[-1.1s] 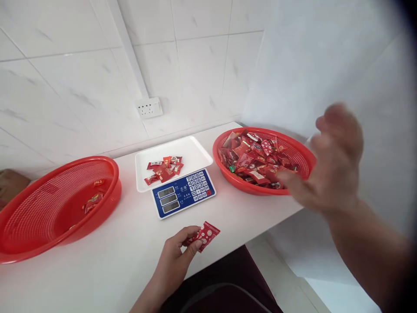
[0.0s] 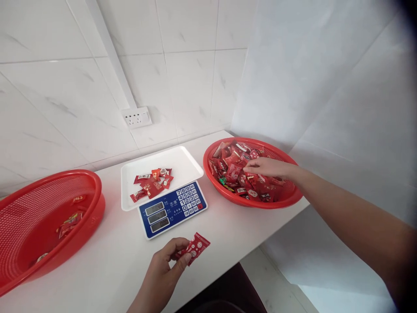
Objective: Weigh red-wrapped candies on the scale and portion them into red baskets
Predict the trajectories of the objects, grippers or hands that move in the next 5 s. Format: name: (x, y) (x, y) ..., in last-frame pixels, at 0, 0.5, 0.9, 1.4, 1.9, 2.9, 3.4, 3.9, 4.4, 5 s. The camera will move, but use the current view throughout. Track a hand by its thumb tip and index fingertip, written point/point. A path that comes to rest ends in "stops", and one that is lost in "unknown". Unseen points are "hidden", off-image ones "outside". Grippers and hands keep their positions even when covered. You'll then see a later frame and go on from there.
red polka-dot candy packet: (195, 248) (188, 251) (187, 252) (175, 260) (196, 266) (202, 243) (204, 233) stops
left hand: (191, 251)/(193, 248) (185, 253)/(189, 250) (182, 257)/(185, 252) (170, 268)/(172, 263) (191, 275)/(194, 260) (162, 223)/(163, 213) (168, 184)/(168, 166) (170, 189)/(166, 170) (165, 180)/(157, 167) (147, 199)/(149, 185)
right hand: (242, 168)/(250, 174) (237, 176)/(239, 176) unknown

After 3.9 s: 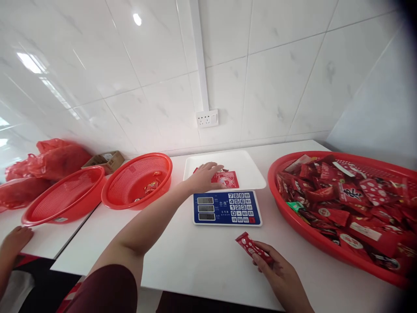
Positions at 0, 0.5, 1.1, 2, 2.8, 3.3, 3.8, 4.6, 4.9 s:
red plastic basket: (137, 181) (137, 181) (137, 181) (137, 181) (137, 181) (137, 181) (137, 181) (124, 172) (99, 184)
red plastic basket with sticker: (65, 197) (65, 197) (65, 197) (65, 197) (65, 197) (62, 197) (80, 283) (135, 248) (135, 248)
left hand: (225, 187)/(224, 168) (221, 177)/(216, 163) (204, 187)/(208, 176) (215, 267)/(220, 260) (145, 196)/(149, 189) (87, 199)/(82, 200) (153, 239)/(142, 245) (116, 192)/(110, 199) (100, 202)/(90, 211)

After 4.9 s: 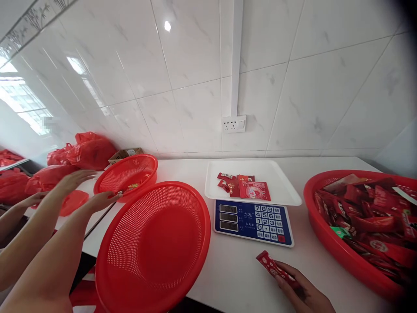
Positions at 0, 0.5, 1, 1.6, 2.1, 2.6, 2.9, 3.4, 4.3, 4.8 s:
red plastic basket: (126, 177) (102, 186) stops
red plastic basket with sticker: (155, 243) (155, 243) (155, 201) (165, 181) stops
large pinkish-red packet: (255, 190) (255, 190) (255, 190) (255, 190) (255, 190) (255, 190) (258, 189) (238, 179) (228, 175) (182, 174)
small dark red candy bar: (226, 177) (226, 177) (226, 177) (223, 175) (221, 174) (197, 172) (172, 187) stops
left hand: (125, 193)/(116, 200) (180, 229)/(185, 201) (180, 226)/(198, 204) (227, 191)/(234, 169) (222, 176)/(226, 175) (207, 175)/(204, 169) (259, 191)/(248, 172) (243, 181)/(238, 164) (229, 178)/(225, 162) (183, 167)/(178, 160)

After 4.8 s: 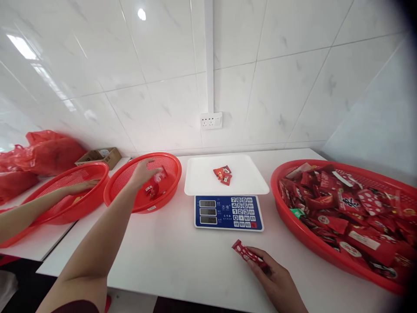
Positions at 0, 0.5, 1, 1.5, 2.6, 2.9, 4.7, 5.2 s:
red polka-dot candy packet: (247, 254) (248, 255) (248, 254) (249, 254) (208, 172) stops
large pinkish-red packet: (160, 175) hidden hidden hidden (166, 188) stops
bunch of small red and orange candies: (223, 175) (228, 175) (217, 167) (159, 182) stops
left hand: (160, 168)/(156, 160) (237, 177)/(230, 169) (219, 169)/(220, 165) (166, 163)/(168, 166) (241, 194)/(244, 187) (249, 207)/(254, 202) (230, 197)/(233, 196) (225, 186)/(233, 178)
right hand: (249, 260)/(245, 249) (249, 260)/(245, 249) (249, 260)/(245, 249) (249, 260)/(247, 249) (328, 235)/(311, 219) (307, 222)/(296, 210) (341, 175)/(339, 177) (234, 166)/(232, 165)

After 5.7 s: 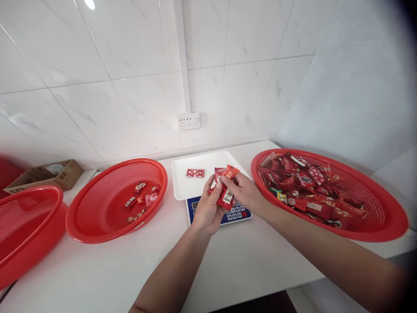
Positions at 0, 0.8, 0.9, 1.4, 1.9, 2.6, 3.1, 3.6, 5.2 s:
red packet with white label: (227, 197) (227, 196) (237, 207) (251, 229) (251, 224) (250, 223) (250, 222) (251, 223) (258, 231)
small dark red and white candy: (219, 177) (224, 165) (218, 172) (214, 174) stops
small orange-red candy: (230, 173) (236, 159) (227, 161) (239, 168) hidden hidden hidden hidden hidden
left hand: (220, 183)/(217, 173) (222, 184)/(222, 187) (233, 190)/(233, 194) (253, 209)/(253, 213) (252, 204)/(251, 209) (251, 204)/(249, 206) (251, 204)/(250, 207) (252, 205)/(251, 208) (260, 212)/(258, 215)
right hand: (221, 176)/(216, 172) (225, 162)/(222, 162) (221, 163)/(218, 164) (237, 173)/(235, 174) (304, 189)/(294, 173) (311, 181)/(297, 176) (294, 186)/(288, 178) (301, 173)/(295, 171) (266, 190)/(258, 173)

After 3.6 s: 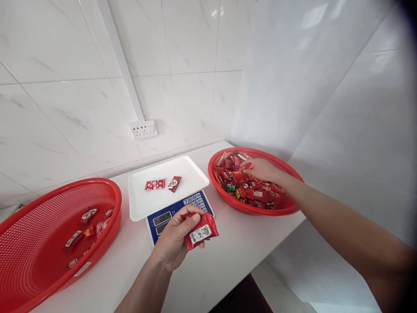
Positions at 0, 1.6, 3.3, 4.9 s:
red packet with white label: (201, 232) (206, 239) (207, 252) (210, 250)
left hand: (200, 213)/(202, 216) (206, 220)/(207, 222) (207, 233)/(211, 231) (211, 229)/(214, 229)
right hand: (244, 170)/(240, 168) (222, 190)/(215, 174) unknown

